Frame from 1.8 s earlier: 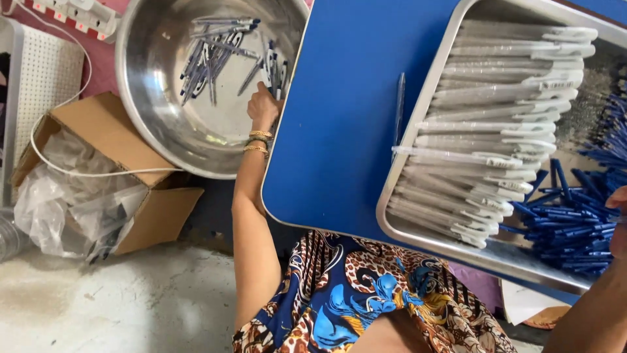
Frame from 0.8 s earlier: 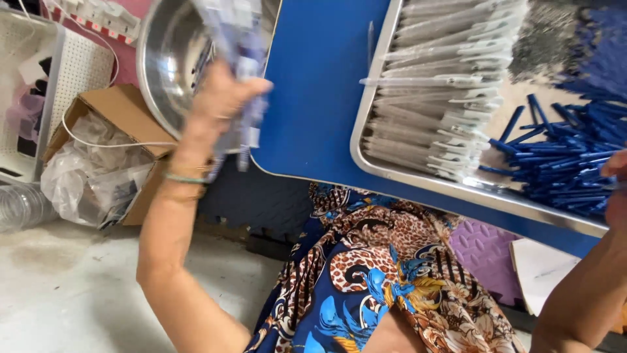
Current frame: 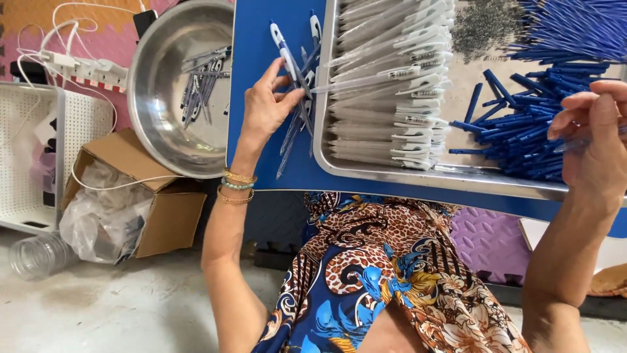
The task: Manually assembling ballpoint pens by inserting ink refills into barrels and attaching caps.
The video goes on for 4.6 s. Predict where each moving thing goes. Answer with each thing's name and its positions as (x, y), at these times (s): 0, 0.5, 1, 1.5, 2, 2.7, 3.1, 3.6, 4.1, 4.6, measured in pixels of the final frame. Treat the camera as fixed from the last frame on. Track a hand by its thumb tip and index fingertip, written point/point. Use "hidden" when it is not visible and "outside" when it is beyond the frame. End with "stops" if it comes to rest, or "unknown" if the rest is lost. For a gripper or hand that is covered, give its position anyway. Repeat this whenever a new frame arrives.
bunch of blue and white pens: (299, 90) (305, 90) (314, 90) stops
clear pen with white grip and blue button: (580, 144) (596, 139) (624, 128) outside (620, 126) outside outside outside outside (614, 190)
clear pen barrel with white clip: (291, 65) (295, 72) (290, 98) (288, 100) (281, 59) (273, 48) (274, 93) (361, 131) (378, 133) (393, 135)
left hand: (303, 91)/(286, 56) (297, 84)/(277, 56) (295, 105)/(287, 85) (296, 104)/(289, 86) (274, 61)/(276, 47) (279, 56)/(277, 42) (266, 85)/(279, 59) (358, 125)/(381, 103) (376, 128)/(397, 108) (390, 128)/(415, 109)
right hand: (603, 93)/(587, 85) (595, 96)/(580, 89) (592, 101)/(576, 96) (611, 101)/(576, 97) (598, 99)/(566, 97) (554, 283)/(498, 286) (527, 313)/(459, 307) outside/(483, 336) outside/(489, 352) (583, 178)/(466, 184)

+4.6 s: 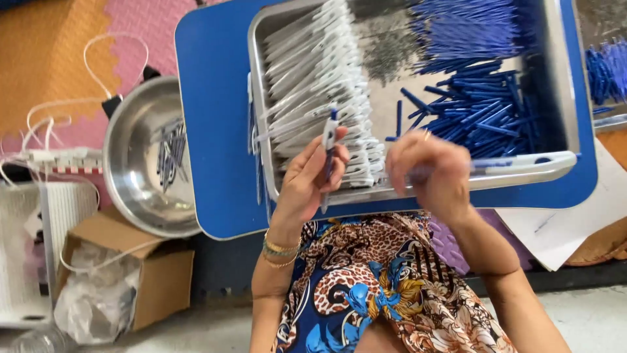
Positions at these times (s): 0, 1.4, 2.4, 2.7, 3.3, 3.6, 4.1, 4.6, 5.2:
clear pen with white grip and blue button: (495, 164) (427, 162) (396, 217) (458, 186) (411, 132) (442, 104) (549, 78) (533, 92) (416, 116)
clear pen barrel with white clip: (328, 155) (342, 158) (348, 160) (345, 159) (360, 174) (360, 178) (352, 176) (353, 167) (322, 139)
blue plastic pen plunger: hidden hidden hidden hidden (378, 153) (390, 145) (501, 96) hidden hidden
left hand: (322, 149)/(341, 128) (337, 151)/(350, 137) (343, 152)/(356, 140) (342, 152)/(357, 138) (352, 177)/(366, 150) (354, 181)/(370, 152) (350, 177)/(367, 152) (351, 177)/(366, 148) (374, 133)/(370, 142)
right hand: (462, 159)/(391, 185) (351, 156)/(358, 152) (361, 177)/(357, 176) (385, 160)/(388, 164) (378, 141)/(371, 146) (404, 119)/(393, 134) (513, 79)/(505, 80) (517, 99)/(516, 93) (391, 118)/(373, 124)

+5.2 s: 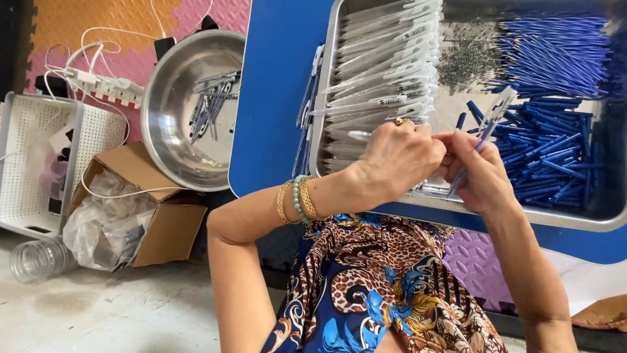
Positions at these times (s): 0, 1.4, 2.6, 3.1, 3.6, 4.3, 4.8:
clear pen with white grip and blue button: (483, 139) (550, 148) hidden (485, 188) (461, 192) (528, 72) (478, 76)
clear pen barrel with white clip: (377, 137) (394, 132) (425, 128) (382, 190) (371, 187) (397, 49) hidden
left hand: (434, 145)/(426, 153) (393, 140)/(404, 123) (430, 138)/(446, 115) (424, 198)/(428, 199) (413, 198)/(419, 196) (410, 59)/(420, 41) (389, 68)/(393, 34)
right hand: (457, 135)/(433, 135) (495, 154)/(488, 146) (611, 86)/(603, 106) (457, 186)/(432, 183) (427, 199)/(414, 193) (501, 68)/(499, 70) (461, 77)/(460, 81)

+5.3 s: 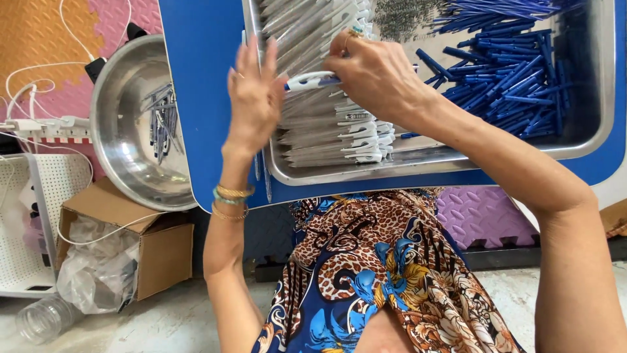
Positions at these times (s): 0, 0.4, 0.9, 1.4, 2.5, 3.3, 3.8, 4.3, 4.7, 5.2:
clear pen with white grip and blue button: (333, 78) (361, 82) (358, 138) (367, 126) (480, 143) (478, 143) (493, 145) (493, 162) (469, 160) (454, 161)
clear pen barrel with white clip: hidden hidden hidden hidden hidden (237, 97) (220, 108) (270, 123) (339, 145) (356, 150)
left hand: (282, 76)/(271, 39) (323, 112)/(309, 67) (340, 137)/(336, 83) (342, 104)/(327, 48) (243, 108)/(237, 95) (241, 118)/(237, 110) (233, 124)/(224, 106) (280, 140)/(287, 125) (334, 156)/(353, 130) (349, 160)/(366, 128)
right hand: (335, 67)/(329, 65) (369, 81)/(354, 66) (371, 135)/(346, 107) (362, 131)/(349, 94) (472, 137)/(427, 124) (471, 138)/(430, 125) (504, 144)/(438, 132) (481, 160)/(436, 162) (392, 160)/(400, 148) (376, 149)/(384, 142)

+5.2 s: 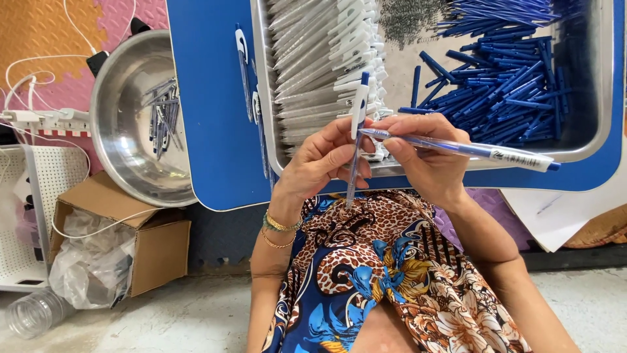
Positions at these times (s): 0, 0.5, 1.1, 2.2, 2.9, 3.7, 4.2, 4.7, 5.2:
clear pen with white grip and blue button: (456, 148) (466, 149) (524, 143) (504, 90) (569, 70) (452, 88) (489, 76) (531, 53) (558, 42)
clear pen barrel with white clip: (358, 139) (363, 147) (363, 159) (372, 161) (378, 148) (352, 100) (362, 105) (378, 95) (378, 79)
blue plastic pen plunger: hidden hidden hidden (423, 130) (534, 89) hidden hidden hidden hidden
thin blue ink refill: hidden hidden hidden hidden hidden (412, 108) (417, 104) (447, 82) (460, 68)
left hand: (351, 148)/(368, 118) (362, 162)/(369, 119) (359, 172)/(378, 137) (371, 166)/(394, 139) (372, 159)/(392, 131) (391, 102)/(386, 112) (355, 124)/(375, 96) (370, 106)/(396, 77) (378, 86)/(395, 60)
right hand: (379, 136)/(387, 130) (387, 139)/(397, 136) (450, 117)/(433, 136) (456, 101)/(451, 118) (550, 85)/(541, 85) (420, 97)/(397, 103) (439, 104)/(430, 106) (487, 73)/(483, 76) (508, 56)/(503, 64)

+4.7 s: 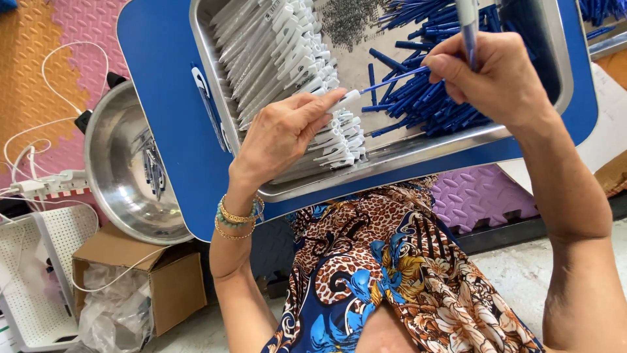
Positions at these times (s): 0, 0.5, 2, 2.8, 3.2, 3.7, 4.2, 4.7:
clear pen with white grip and blue button: (469, 34) (495, 16) (509, 24) (374, 42) (364, 39) (366, 33) outside outside
clear pen barrel with white clip: (331, 107) (326, 93) (323, 96) (335, 81) (334, 80) (328, 85) (289, 116) (279, 121)
thin blue ink refill: (397, 78) (407, 61) (422, 47) hidden hidden hidden hidden hidden
left hand: (328, 118)/(342, 87) (328, 99)/(337, 71) (345, 91)/(344, 84) (359, 78)/(355, 63) (350, 78)/(354, 67) (344, 88)/(346, 72) (314, 114)/(309, 99) (319, 108)/(316, 84)
right hand: (431, 62)/(430, 65) (450, 40)/(449, 49) (466, 27)/(463, 38) (360, 76)/(366, 74) (354, 76)/(358, 75) (355, 73)/(355, 73) (386, 1)/(401, 13) (362, 5)/(383, 8)

